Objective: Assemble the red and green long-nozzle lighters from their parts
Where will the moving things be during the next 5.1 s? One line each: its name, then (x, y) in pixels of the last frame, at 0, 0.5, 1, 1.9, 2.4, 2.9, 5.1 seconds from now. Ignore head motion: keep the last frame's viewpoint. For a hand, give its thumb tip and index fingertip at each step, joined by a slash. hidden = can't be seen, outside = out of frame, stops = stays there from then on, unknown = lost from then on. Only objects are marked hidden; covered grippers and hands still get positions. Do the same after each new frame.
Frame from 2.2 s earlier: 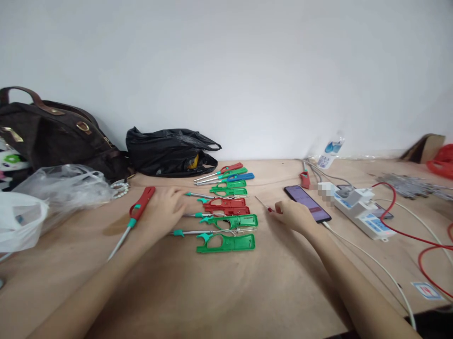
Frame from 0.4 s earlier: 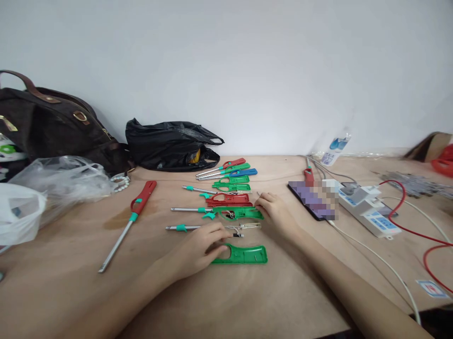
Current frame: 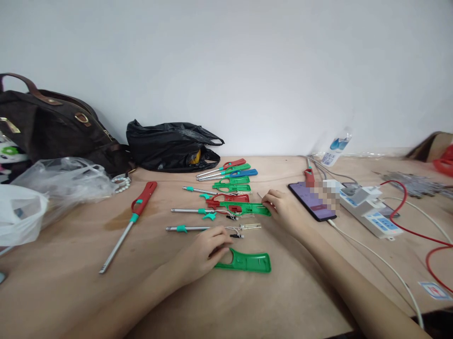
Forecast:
green lighter shell half: (246, 208) (239, 215) (239, 226) (237, 229) (234, 233) (237, 231) (232, 232)
metal lighter nozzle with wired mechanism: (210, 228) (214, 228) (214, 240) (216, 249) stops
teal lighter trigger: hidden (210, 232) (208, 243) (204, 258) (209, 264) (229, 225) (211, 251)
left hand: (225, 244)/(234, 247) (216, 233)/(220, 230) (216, 246)/(221, 244) (210, 261)/(212, 254) (195, 257)/(210, 260) (222, 222)/(225, 225) (200, 246)/(205, 252)
right hand: (266, 201)/(263, 208) (260, 207)/(251, 211) (260, 217)/(255, 224) (256, 219)/(254, 225) (253, 221)/(251, 226) (246, 220)/(239, 226) (249, 242)/(250, 244)

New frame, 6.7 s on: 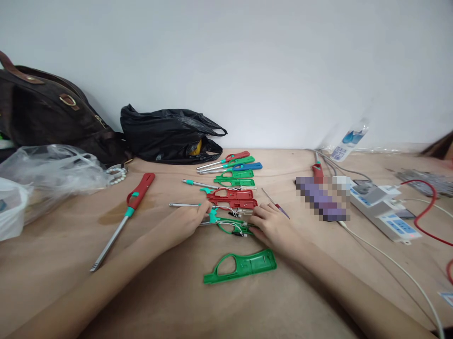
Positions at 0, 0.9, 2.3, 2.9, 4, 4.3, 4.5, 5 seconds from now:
teal lighter trigger: (213, 218) (214, 225) (228, 225) (234, 225) stops
left hand: (203, 214)/(208, 215) (209, 220)/(208, 223) (219, 221)/(223, 225) (226, 220)/(229, 224) stops
right hand: (250, 227)/(248, 227) (250, 227)/(245, 225) (245, 226)/(247, 233) (244, 224)/(246, 230) (246, 221)/(246, 226) (246, 221)/(246, 226) (246, 221)/(246, 226) (248, 217)/(248, 224)

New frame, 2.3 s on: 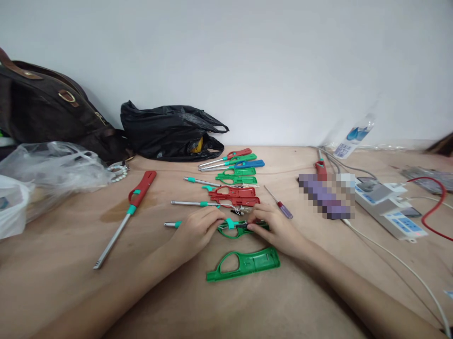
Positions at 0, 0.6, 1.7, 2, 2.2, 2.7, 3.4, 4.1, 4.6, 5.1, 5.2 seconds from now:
right hand: (248, 223)/(250, 230) (247, 221)/(249, 228) (249, 218)/(249, 223) (248, 219)/(249, 224) (248, 219)/(249, 224) (250, 215)/(251, 221) (249, 214)/(253, 225) (249, 218)/(249, 222) (249, 221)/(250, 223) (248, 225)/(251, 226) (247, 225)/(250, 227)

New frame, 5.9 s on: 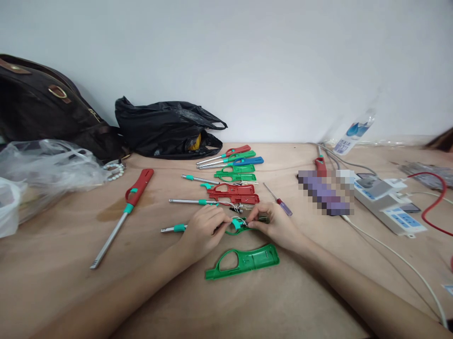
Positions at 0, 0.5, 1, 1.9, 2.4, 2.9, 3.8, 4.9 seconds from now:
left hand: (229, 219)/(229, 228) (230, 217)/(232, 223) (232, 224)/(233, 217) (231, 224)/(237, 219) (231, 224)/(239, 220) (231, 223)/(242, 227) stops
right hand: (248, 223)/(248, 225) (241, 226)/(238, 223) (243, 220)/(243, 222) (242, 219)/(243, 223) (242, 222)/(242, 223) (241, 222)/(242, 223) (250, 217)/(248, 221) (256, 218)/(254, 222)

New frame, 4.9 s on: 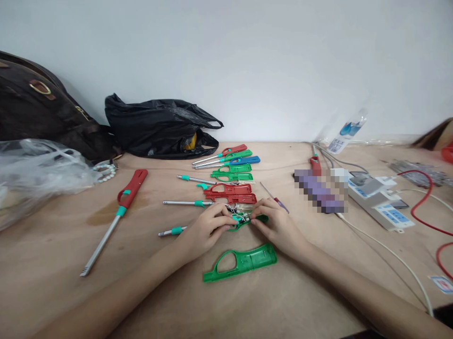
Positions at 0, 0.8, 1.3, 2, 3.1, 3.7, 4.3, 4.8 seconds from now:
left hand: (229, 223)/(241, 226) (229, 224)/(236, 226) (230, 225)/(236, 225) (230, 226)/(235, 226) (234, 221)/(229, 224) (233, 224)/(227, 226) (234, 220)/(231, 222) (235, 219)/(232, 223)
right hand: (255, 218)/(252, 222) (257, 224)/(247, 229) (259, 224)/(244, 226) (258, 210)/(246, 213) (244, 223)/(244, 224) stops

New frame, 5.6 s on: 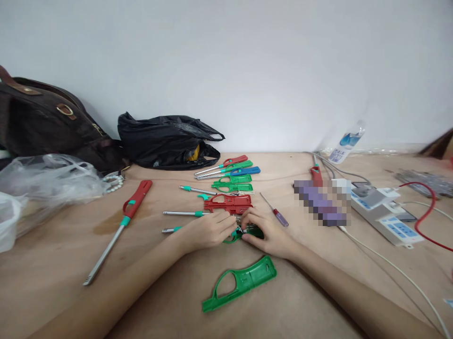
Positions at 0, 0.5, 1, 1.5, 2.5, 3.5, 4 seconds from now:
left hand: (231, 230)/(233, 228) (232, 231)/(235, 230) (233, 234)/(223, 230) (233, 235)/(226, 234) (224, 244)/(228, 239) stops

